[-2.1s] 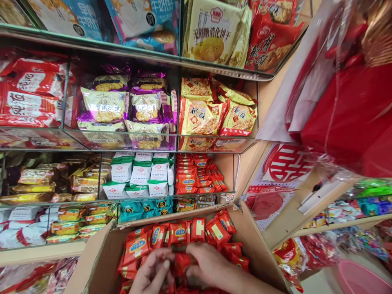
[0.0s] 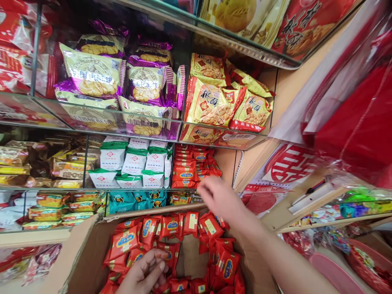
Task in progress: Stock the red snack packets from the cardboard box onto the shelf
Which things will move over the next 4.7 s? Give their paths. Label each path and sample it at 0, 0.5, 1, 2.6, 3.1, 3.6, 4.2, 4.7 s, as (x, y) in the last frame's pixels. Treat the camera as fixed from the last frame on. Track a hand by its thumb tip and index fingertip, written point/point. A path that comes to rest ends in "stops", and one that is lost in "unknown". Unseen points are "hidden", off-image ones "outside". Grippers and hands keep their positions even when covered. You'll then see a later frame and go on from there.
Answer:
red snack packet: (210, 226) (207, 227) (184, 248) hidden hidden hidden hidden hidden
left hand: (167, 260)/(170, 259) (169, 263)/(171, 260) (170, 258)/(170, 236) (165, 262)/(169, 256) (166, 260)/(169, 256) unknown
right hand: (201, 186)/(200, 189) (214, 235)/(207, 231) (194, 238)/(190, 231) unknown

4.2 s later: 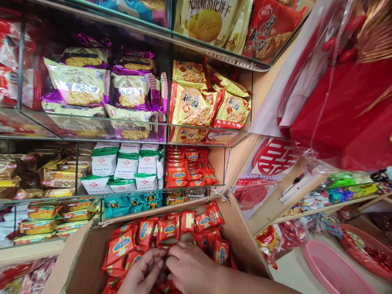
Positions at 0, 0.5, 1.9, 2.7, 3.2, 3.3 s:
red snack packet: hidden hidden (203, 167) (193, 159) (193, 162) hidden
right hand: (171, 278)/(171, 268) (189, 282)/(184, 269) (209, 171)/(207, 165) (192, 164)/(197, 152) (197, 155)/(202, 147) (187, 185)/(183, 185)

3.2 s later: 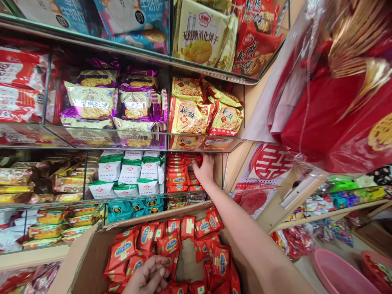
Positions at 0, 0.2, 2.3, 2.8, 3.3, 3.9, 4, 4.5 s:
red snack packet: (169, 244) (169, 244) (171, 267) (171, 267) (168, 261) (170, 255) (171, 254) (167, 261)
right hand: (196, 160)/(201, 153) (186, 189)/(183, 189) (179, 240)/(173, 259) (179, 239)/(172, 258) (170, 252)/(172, 249) (182, 236)/(175, 240) (181, 238)/(175, 241) (172, 264)/(175, 252)

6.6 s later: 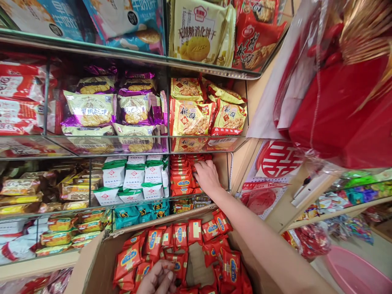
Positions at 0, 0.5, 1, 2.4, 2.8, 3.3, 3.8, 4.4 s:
red snack packet: (195, 230) (195, 230) (195, 230) (195, 230) (195, 230) (192, 232) (174, 276) (173, 274)
right hand: (195, 174)/(194, 168) (203, 164)/(206, 160) (204, 172)/(205, 165) (203, 174)/(202, 163) (204, 171)/(203, 162) (195, 245)/(188, 231) outside/(166, 254) (187, 273)/(177, 268)

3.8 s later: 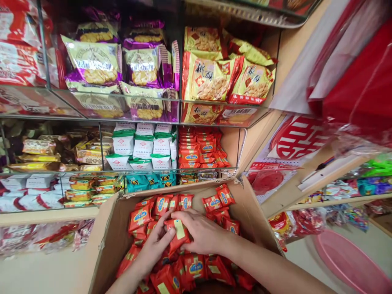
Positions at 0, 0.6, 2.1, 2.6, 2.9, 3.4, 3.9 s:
red snack packet: (212, 203) (212, 203) (212, 203) (212, 203) (210, 200) (200, 207) (181, 224)
right hand: (184, 248)/(171, 215) (190, 231)/(181, 227) (218, 142)/(217, 143) (219, 145)/(217, 145) (202, 214)/(199, 207) (195, 204)/(198, 208) (185, 208)/(185, 217)

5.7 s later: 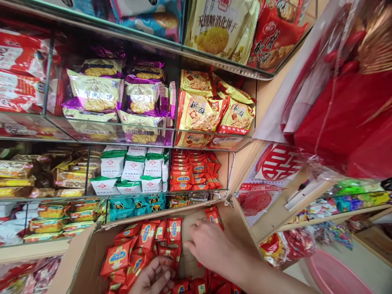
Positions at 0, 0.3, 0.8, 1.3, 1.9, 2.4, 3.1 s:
red snack packet: hidden (199, 252) (199, 254) (172, 255) (176, 262) (205, 181) (200, 171)
left hand: (172, 270)/(175, 267) (172, 271)/(174, 266) (172, 270)/(174, 267) (174, 263)/(173, 249) (170, 268)/(169, 254) (168, 263)/(174, 260) (171, 271)/(173, 265)
right hand: (187, 239)/(193, 235) (206, 245)/(203, 246) (204, 252)/(202, 251) (175, 242)/(182, 241) (177, 271)/(175, 251) (209, 188)/(206, 174) (204, 169)/(202, 170)

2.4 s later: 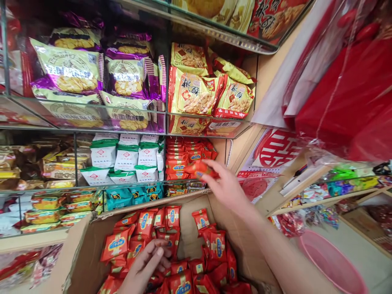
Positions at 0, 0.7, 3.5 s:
red snack packet: (200, 170) (195, 161) hidden
right hand: (204, 176)/(200, 163) (199, 159)/(197, 159) (203, 164)/(201, 157)

